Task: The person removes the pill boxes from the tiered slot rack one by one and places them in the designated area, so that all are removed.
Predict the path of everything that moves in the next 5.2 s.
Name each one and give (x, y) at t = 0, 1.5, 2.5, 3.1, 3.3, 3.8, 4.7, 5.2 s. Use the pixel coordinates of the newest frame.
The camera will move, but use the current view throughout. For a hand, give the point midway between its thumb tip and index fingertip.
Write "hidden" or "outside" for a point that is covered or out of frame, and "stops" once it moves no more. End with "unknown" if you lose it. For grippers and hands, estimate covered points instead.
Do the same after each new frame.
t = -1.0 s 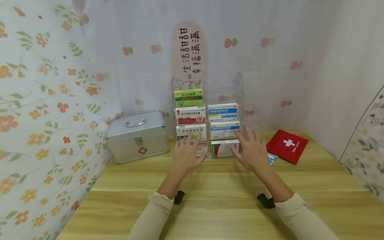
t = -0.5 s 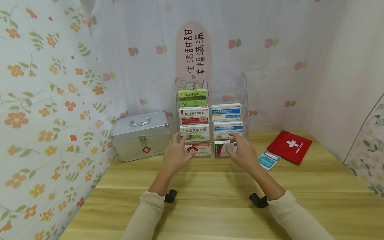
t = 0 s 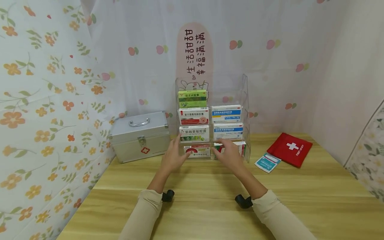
white pill box with red arcs: (197, 152) (196, 152) (194, 152) (194, 152) (194, 150) (195, 148) (204, 148) (206, 155)
right hand: (214, 146) (206, 151) (203, 155) (202, 154) (202, 152) (204, 147) (215, 146) (217, 152)

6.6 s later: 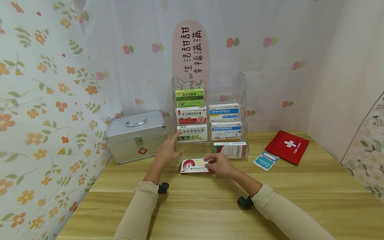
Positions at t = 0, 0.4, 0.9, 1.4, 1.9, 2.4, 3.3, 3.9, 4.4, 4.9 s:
right hand: (207, 165) (204, 164) (202, 164) (202, 164) (202, 165) (203, 167) (225, 158) (238, 151) stops

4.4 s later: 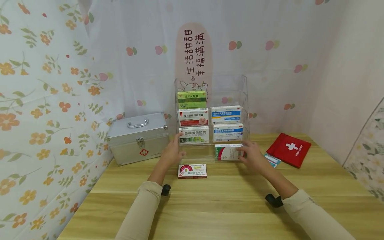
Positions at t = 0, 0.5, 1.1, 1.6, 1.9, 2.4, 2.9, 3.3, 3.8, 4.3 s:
white pill box with green and magenta trim: (231, 152) (230, 152) (231, 145) (230, 144) (230, 149) (232, 169) (228, 169) (226, 170) stops
right hand: (240, 154) (241, 155) (243, 147) (244, 147) (245, 149) (245, 164) (241, 164) (237, 166) (235, 168) (234, 169)

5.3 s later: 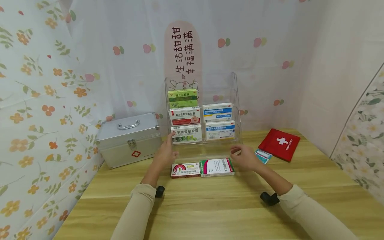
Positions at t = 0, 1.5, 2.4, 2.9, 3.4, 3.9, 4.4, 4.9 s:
white pill box with blue and yellow stripes: (220, 131) (220, 131) (219, 132) (217, 132) (217, 132) (218, 127) (222, 122) (227, 122)
right hand: (232, 152) (227, 134) (230, 133) (228, 133) (228, 133) (229, 130) (233, 126) (240, 124)

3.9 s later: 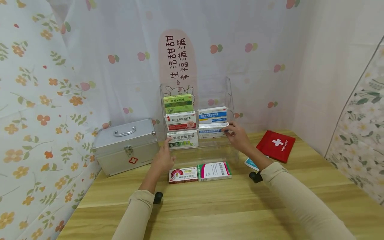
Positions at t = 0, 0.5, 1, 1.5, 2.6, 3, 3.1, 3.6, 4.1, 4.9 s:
white pill box with blue and yellow stripes: (214, 130) (217, 125) (222, 125) (229, 135) (245, 162) (249, 167) (249, 167) (246, 168) (241, 169) (238, 170)
right hand: (225, 133) (228, 129) (234, 127) (245, 135) (257, 156) (260, 158) (260, 159) (259, 162) (252, 169) (249, 165)

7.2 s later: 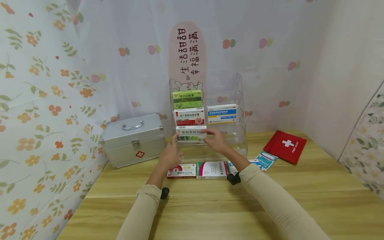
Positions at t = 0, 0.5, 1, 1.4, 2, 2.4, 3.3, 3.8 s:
white pill box with green pictures: (191, 134) (197, 129) (201, 137) (202, 154) (196, 181) (192, 182) (185, 186) (182, 186)
right hand: (203, 136) (211, 131) (216, 137) (217, 150) (209, 173) (206, 177) (199, 186) (195, 186)

